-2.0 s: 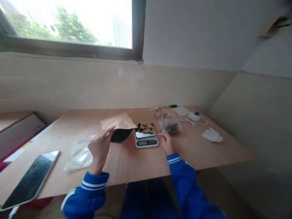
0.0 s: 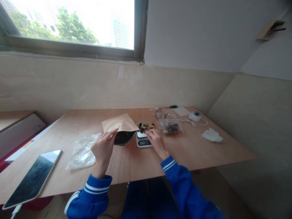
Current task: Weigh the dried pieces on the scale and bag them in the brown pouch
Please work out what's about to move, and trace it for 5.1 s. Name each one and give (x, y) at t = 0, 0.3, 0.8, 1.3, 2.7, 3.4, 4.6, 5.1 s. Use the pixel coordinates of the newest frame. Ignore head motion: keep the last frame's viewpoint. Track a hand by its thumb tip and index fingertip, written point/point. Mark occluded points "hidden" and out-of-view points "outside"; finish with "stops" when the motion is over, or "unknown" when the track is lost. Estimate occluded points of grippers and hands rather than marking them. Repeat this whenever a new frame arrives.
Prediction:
brown paper pouch: (120, 127) (120, 127) (121, 127) (121, 127) (120, 128) (126, 125) (121, 128) (120, 134)
left hand: (115, 133)/(115, 129) (114, 133)/(114, 129) (115, 133)/(115, 129) (116, 133)/(116, 130) (116, 133)/(116, 130) (116, 124)/(115, 122) (113, 134)/(114, 131) (118, 148)/(120, 141)
right hand: (147, 133)/(145, 133) (147, 136)/(144, 134) (153, 138)/(147, 133) (154, 137)/(148, 134) unknown

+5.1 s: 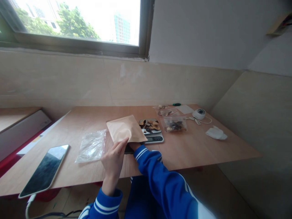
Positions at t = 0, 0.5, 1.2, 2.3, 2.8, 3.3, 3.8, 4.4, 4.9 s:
brown paper pouch: (125, 130) (126, 130) (124, 124) (125, 122) (125, 123) (123, 119) stops
left hand: (124, 143)/(126, 137) (121, 141)/(122, 135) (118, 131)/(117, 126) (122, 134)/(124, 129) (122, 134)/(123, 130) stops

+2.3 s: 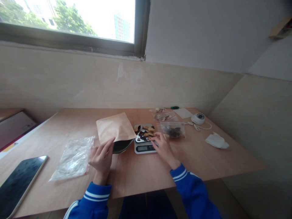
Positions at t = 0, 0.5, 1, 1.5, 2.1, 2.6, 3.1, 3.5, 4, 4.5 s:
left hand: (111, 143)/(113, 138) (112, 143)/(113, 138) (112, 141)/(112, 136) (111, 142)/(112, 136) (111, 142)/(113, 136) (111, 142)/(112, 136) (111, 139)/(112, 135) (105, 140)/(106, 136) (107, 146)/(108, 141) (105, 144)/(106, 140)
right hand: (153, 140)/(151, 139) (156, 139)/(150, 137) (166, 153)/(159, 151) (145, 138)/(144, 139) (145, 136)/(145, 138) (149, 121)/(149, 122) (151, 124)/(145, 125) (116, 152)/(112, 150) (109, 140)/(107, 136) (116, 148)/(107, 147)

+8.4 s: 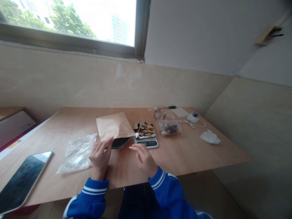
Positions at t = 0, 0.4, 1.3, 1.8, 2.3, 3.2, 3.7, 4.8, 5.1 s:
brown paper pouch: (115, 128) (114, 127) (111, 123) stops
clear zip bag: (78, 153) (78, 153) (77, 155) (131, 134) (131, 136) (130, 138) (130, 140) (127, 141) (127, 142)
left hand: (111, 142)/(112, 138) (110, 142)/(110, 138) (85, 144)/(86, 141) (131, 148)/(138, 138) (123, 135)/(123, 134) (122, 136)/(121, 137) (127, 135)/(125, 136) (119, 137)/(117, 138) (119, 137)/(117, 138)
right hand: (138, 152)/(129, 147) (115, 146)/(112, 145) (143, 177)/(133, 176) (137, 142)/(132, 140) (148, 129)/(146, 126) (145, 131)/(145, 128) (138, 122)/(136, 129) (135, 133)/(137, 124) (140, 128)/(141, 126)

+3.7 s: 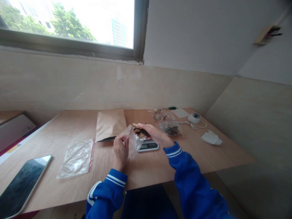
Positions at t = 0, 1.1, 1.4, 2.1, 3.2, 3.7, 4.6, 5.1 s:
clear zip bag: (130, 143) (127, 144) (127, 144) (127, 144) (128, 144) (128, 145) (140, 150) (146, 151)
bunch of dried brown pieces: (141, 131) (140, 131) (142, 129) (134, 124) (130, 148) (130, 148) (140, 150) (144, 151)
left hand: (127, 138)/(125, 138) (118, 140)/(116, 140) (119, 139)/(117, 140) (120, 138)/(119, 140) (121, 138)/(119, 139) (119, 138)/(118, 140) (128, 140)/(126, 136) (132, 142)/(132, 142)
right hand: (138, 124)/(136, 132) (136, 136)/(137, 126) (140, 130)/(141, 127) (131, 121)/(132, 118) (146, 123)/(146, 126) (132, 126)/(130, 131) (153, 141)/(147, 142) (161, 142)/(157, 141)

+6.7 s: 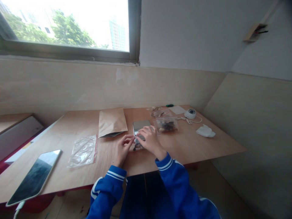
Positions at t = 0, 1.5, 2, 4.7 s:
brown paper pouch: (113, 122) (113, 122) hidden (122, 127)
clear zip bag: (137, 144) (139, 146) (153, 148) (168, 131)
bunch of dried brown pieces: (137, 145) (139, 147) (154, 151) (168, 134)
left hand: (135, 139)/(133, 138) (135, 139)/(135, 140) (135, 139)/(137, 140) (120, 131)/(121, 128)
right hand: (138, 136)/(138, 135) (143, 139)/(142, 140) (157, 138)/(159, 141) unknown

